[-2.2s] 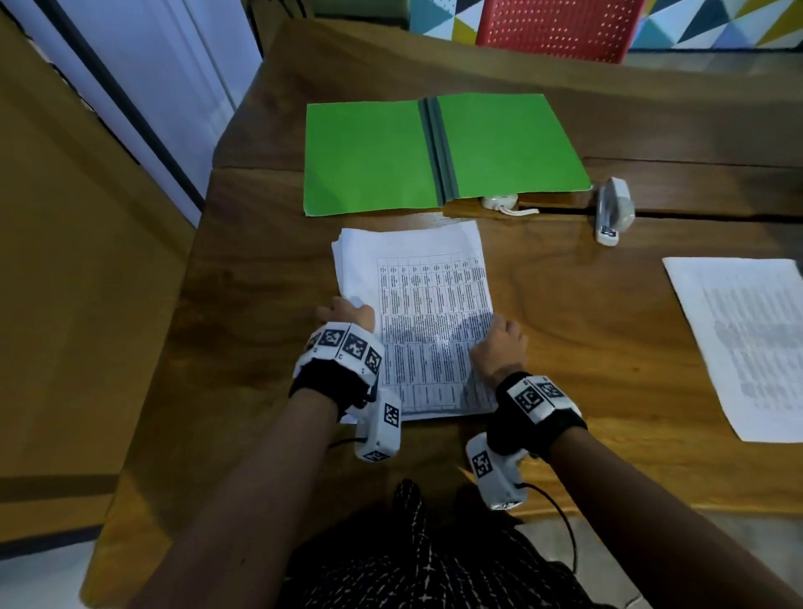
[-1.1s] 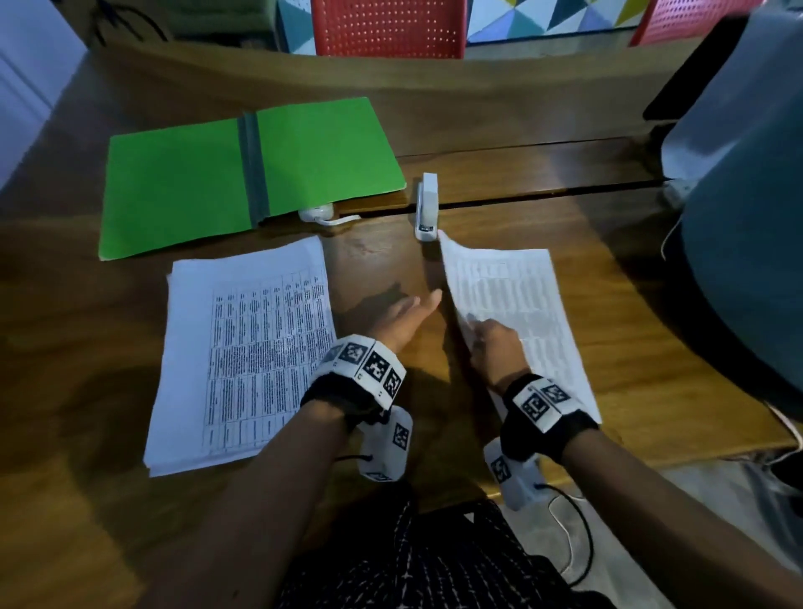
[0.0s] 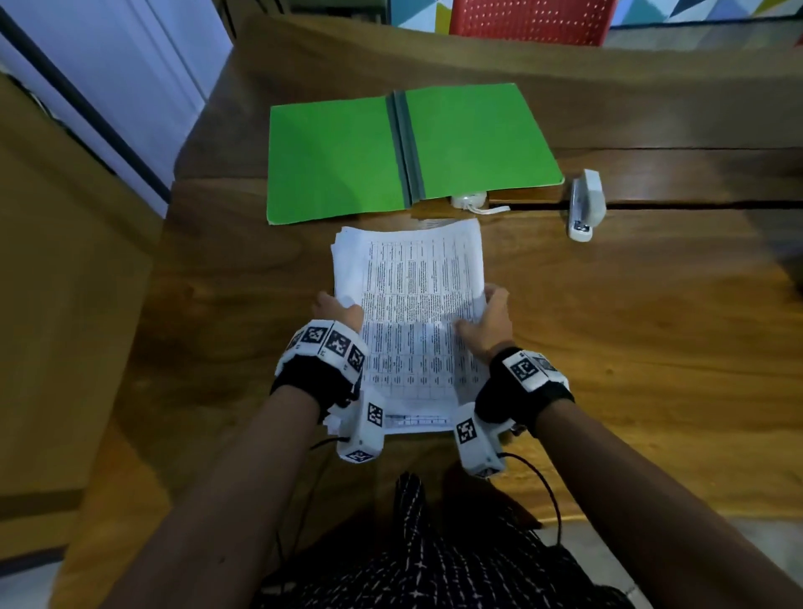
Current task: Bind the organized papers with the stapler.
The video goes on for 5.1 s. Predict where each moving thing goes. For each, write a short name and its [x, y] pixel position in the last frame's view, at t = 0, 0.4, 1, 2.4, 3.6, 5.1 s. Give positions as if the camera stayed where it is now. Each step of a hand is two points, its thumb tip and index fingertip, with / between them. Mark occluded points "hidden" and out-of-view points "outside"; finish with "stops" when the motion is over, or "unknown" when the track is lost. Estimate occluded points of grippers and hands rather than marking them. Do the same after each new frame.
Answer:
stack of printed papers: [409, 329] [467, 163] [492, 253] [506, 199] [503, 222] [477, 205]
left hand: [350, 310]/[342, 308] [375, 198]/[374, 174] [397, 160]/[401, 127] [439, 204]/[424, 204] [430, 191]/[417, 184] [394, 207]/[392, 216]
right hand: [458, 320]/[482, 292] [539, 215]/[560, 183] [602, 209]/[592, 140] [584, 148]/[688, 52] [534, 240]/[556, 210] [568, 249]/[566, 244]

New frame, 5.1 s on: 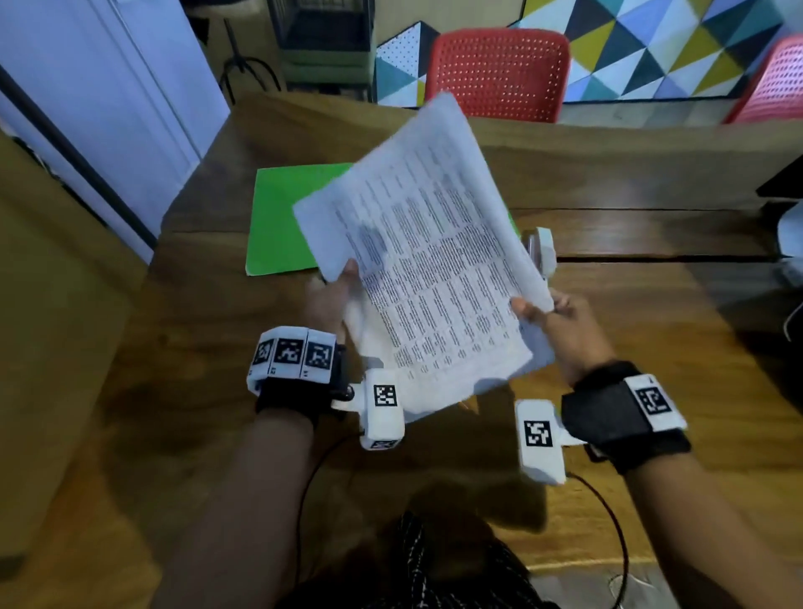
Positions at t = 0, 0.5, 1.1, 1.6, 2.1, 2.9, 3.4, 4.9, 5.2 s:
stack of printed papers: [429, 261] [450, 378] [457, 389] [457, 389] [457, 389] [457, 389] [451, 385] [447, 382] [446, 380]
white stapler: [543, 252] [543, 252] [543, 252] [543, 252] [534, 244] [473, 289] [459, 283] [392, 252] [389, 254]
left hand: [357, 261]/[357, 269] [392, 336]/[378, 334] [400, 339]/[380, 307] [490, 326]/[474, 289] [479, 321]/[465, 289] [397, 312]/[367, 323] [389, 308]/[394, 310] [384, 308]/[380, 303] [382, 310]/[375, 306]
right hand: [511, 301]/[510, 296] [510, 406]/[509, 391] [515, 354]/[511, 352] [536, 260]/[562, 247] [529, 252]/[542, 254] [461, 287]/[460, 296] [457, 277]/[455, 285] [392, 248]/[398, 252] [390, 251]/[393, 253]

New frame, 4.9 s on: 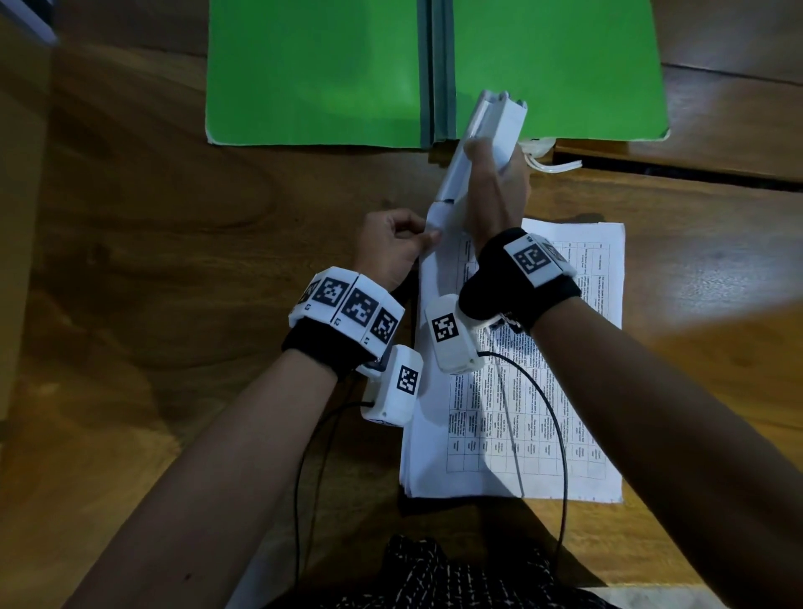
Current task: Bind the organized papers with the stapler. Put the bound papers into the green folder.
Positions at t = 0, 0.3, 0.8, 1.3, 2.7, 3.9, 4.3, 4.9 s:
stack of printed papers: [517, 362] [516, 359] [519, 359] [517, 361] [526, 358] [528, 291] [513, 190] [472, 166]
white stapler: [479, 157] [473, 160] [466, 158] [460, 159] [722, 168] [705, 188] stops
green folder: [437, 69] [437, 69] [437, 69] [437, 69] [437, 69] [437, 69] [437, 69] outside
left hand: [439, 237]/[437, 235] [434, 239]/[428, 239] [440, 243]/[445, 208] [426, 242]/[439, 219] [455, 210]/[460, 229] [437, 207]/[424, 208] [322, 118]/[303, 126] [249, 128]/[260, 168]
right hand: [469, 137]/[475, 144] [465, 142]/[467, 145] [442, 135]/[445, 155] [440, 135]/[436, 158] [742, 133]/[742, 154] [582, 321]/[577, 303] [569, 254]/[572, 227] [525, 228]/[529, 208]

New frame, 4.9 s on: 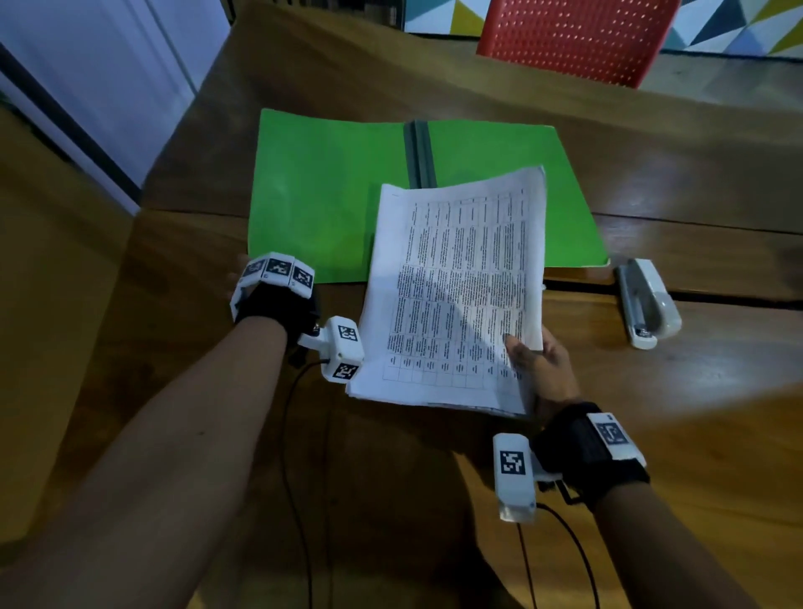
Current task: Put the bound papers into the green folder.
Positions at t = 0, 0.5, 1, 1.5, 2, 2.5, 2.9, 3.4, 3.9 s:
stack of printed papers: [457, 295] [494, 315] [502, 426] [487, 423] [553, 559] hidden hidden hidden hidden
green folder: [419, 182] [354, 358] [381, 412] [376, 416] [503, 422] [493, 411] [498, 427] stops
left hand: [285, 273]/[290, 301] [221, 479]/[194, 461] [161, 487]/[159, 478] [327, 486]/[284, 465] [515, 578]/[462, 455] [428, 475]/[375, 433] [423, 476]/[384, 454] [420, 457]/[397, 438] [423, 450]/[421, 398]
right hand: [505, 340]/[506, 324] [548, 362]/[551, 337] [553, 463]/[563, 428] [538, 445]/[559, 413] [678, 422]/[607, 403] [571, 468]/[589, 461] [591, 471]/[601, 459] [607, 463]/[620, 452] [590, 484]/[578, 426]

